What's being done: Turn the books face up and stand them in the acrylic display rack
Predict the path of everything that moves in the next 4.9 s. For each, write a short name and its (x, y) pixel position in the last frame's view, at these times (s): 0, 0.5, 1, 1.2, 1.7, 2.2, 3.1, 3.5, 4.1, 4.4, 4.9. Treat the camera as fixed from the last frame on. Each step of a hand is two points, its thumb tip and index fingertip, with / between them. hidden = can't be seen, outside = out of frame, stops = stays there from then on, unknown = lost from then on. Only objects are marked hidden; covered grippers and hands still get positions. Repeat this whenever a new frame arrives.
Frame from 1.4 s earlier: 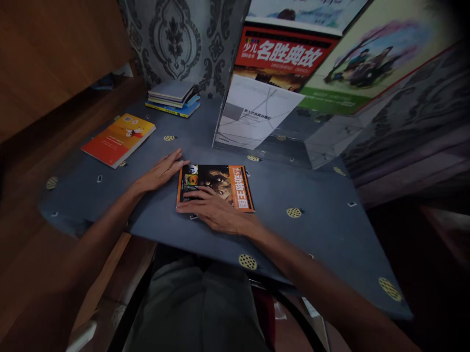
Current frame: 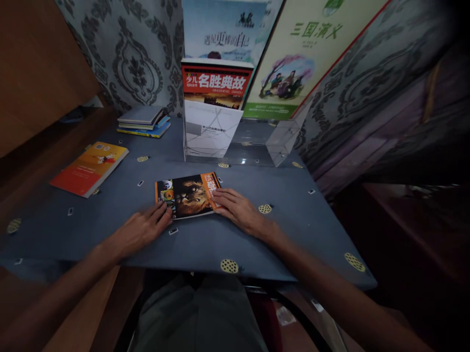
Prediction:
left hand: (166, 224)/(172, 214) (159, 184)/(154, 194) (181, 198)/(184, 188) (202, 225)/(207, 208) (193, 215)/(201, 213) (194, 213)/(202, 204) (182, 198)/(175, 181) (175, 198)/(171, 182) (183, 223)/(179, 196) (166, 212)/(168, 197) (161, 213)/(167, 206)
right hand: (213, 210)/(205, 201) (223, 184)/(220, 175) (213, 181)/(215, 182) (216, 180)/(218, 176) (186, 195)/(179, 193) (196, 191)/(189, 187) (204, 189)/(199, 182) (204, 190)/(199, 183) (213, 198)/(210, 188) (213, 215)/(212, 204) (160, 202)/(144, 194)

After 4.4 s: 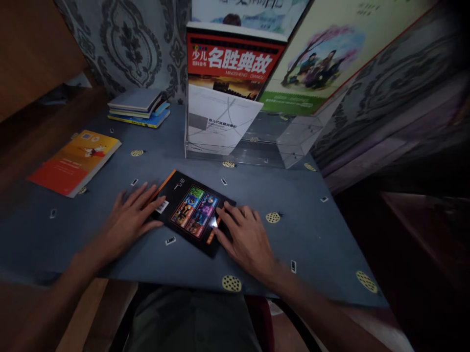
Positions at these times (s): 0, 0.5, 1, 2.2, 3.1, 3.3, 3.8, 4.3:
black and orange book with lion cover: (192, 210) (189, 210) (188, 213) (189, 208) (187, 211) (190, 223) (191, 252) (189, 253)
left hand: (162, 220)/(165, 200) (156, 221)/(164, 211) (159, 220)/(166, 204) (220, 248)/(231, 226) (191, 279)/(205, 231) (178, 304)/(200, 246) (158, 288)/(200, 285) (167, 252)/(187, 245)
right hand: (215, 226)/(215, 211) (155, 209)/(136, 199) (182, 183)/(172, 173) (188, 180)/(178, 173) (215, 221)/(201, 208) (211, 250)/(203, 223) (224, 281)/(206, 260) (217, 277)/(202, 260)

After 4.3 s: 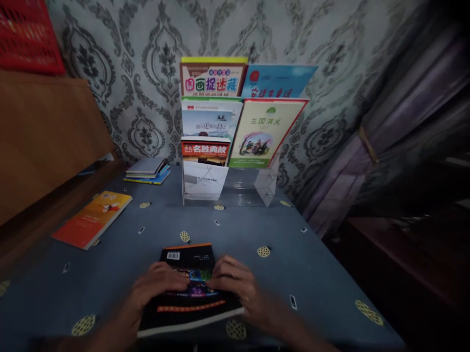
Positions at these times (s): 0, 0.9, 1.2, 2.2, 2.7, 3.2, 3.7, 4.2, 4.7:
black and orange book with lion cover: (189, 286) (183, 216) (180, 216) (184, 239) (186, 241) (187, 237) (184, 241) (176, 244) (175, 248)
right hand: (212, 299)/(200, 288) (195, 220)/(196, 226) (196, 220)/(197, 226) (193, 227)/(192, 230) (193, 229)/(192, 229) (194, 224)/(189, 222) (192, 218)/(190, 215) (184, 227)/(181, 214) (183, 231)/(183, 212)

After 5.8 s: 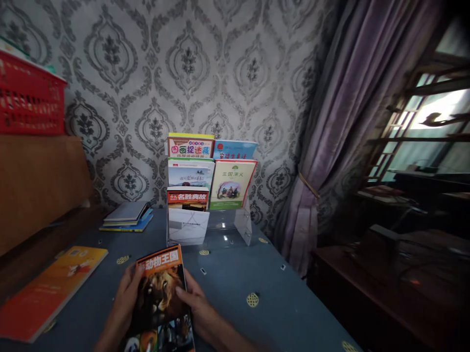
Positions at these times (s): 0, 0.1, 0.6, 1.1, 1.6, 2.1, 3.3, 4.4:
black and orange book with lion cover: (162, 298) (162, 297) (169, 296) (166, 291) (168, 292) (170, 292) (171, 305) (172, 303)
left hand: (142, 264)/(141, 261) (142, 265)/(146, 263) (153, 263)/(163, 260) (143, 260)/(154, 257) (145, 259)/(155, 259) (149, 260)/(158, 260) (167, 280)/(168, 269) (185, 320)/(197, 308)
right hand: (176, 291)/(169, 266) (176, 287)/(168, 267) (182, 279)/(173, 269) (185, 265)/(169, 272) (186, 265)/(168, 275) (188, 266)/(178, 266) (188, 282)/(183, 271) (191, 271)/(190, 260)

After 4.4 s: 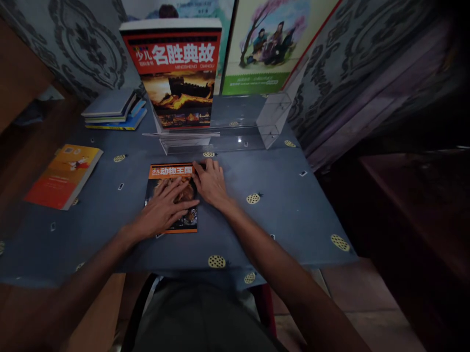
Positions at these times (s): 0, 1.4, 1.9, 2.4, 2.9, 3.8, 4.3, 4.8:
black and orange book with lion cover: (172, 198) (170, 197) (171, 198) (173, 200) (188, 201) (176, 78) (180, 104) (183, 107)
left hand: (185, 209)/(197, 201) (191, 202)/(191, 197) (191, 200)/(187, 194) (159, 186)/(151, 177) (164, 181)/(162, 174) (136, 59)/(137, 42) (149, 87)/(151, 76) (151, 92)/(154, 88)
right hand: (193, 172)/(192, 162) (206, 169)/(196, 157) (198, 166)/(196, 158) (186, 185)/(184, 171) (194, 173)/(193, 165) (206, 63)/(201, 65) (205, 92)/(200, 91) (206, 96)/(203, 94)

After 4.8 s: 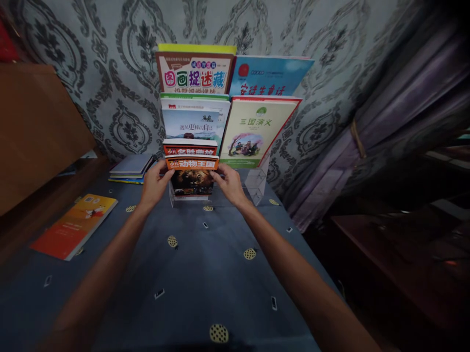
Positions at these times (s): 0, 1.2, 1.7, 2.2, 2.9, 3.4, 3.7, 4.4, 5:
black and orange book with lion cover: (192, 177) (191, 183) (191, 182) (191, 183) (191, 183) (191, 183) (191, 183) (190, 182) (190, 187)
left hand: (174, 170)/(175, 166) (172, 177)/(171, 180) (172, 177)/(170, 180) unknown
right hand: (209, 172)/(206, 170) (209, 182)/(207, 185) (209, 183)/(209, 185) (208, 183)/(209, 186) (209, 190)/(210, 187) (209, 191)/(209, 188) (211, 184)/(212, 182) (211, 179)/(211, 174) (210, 184)/(209, 182)

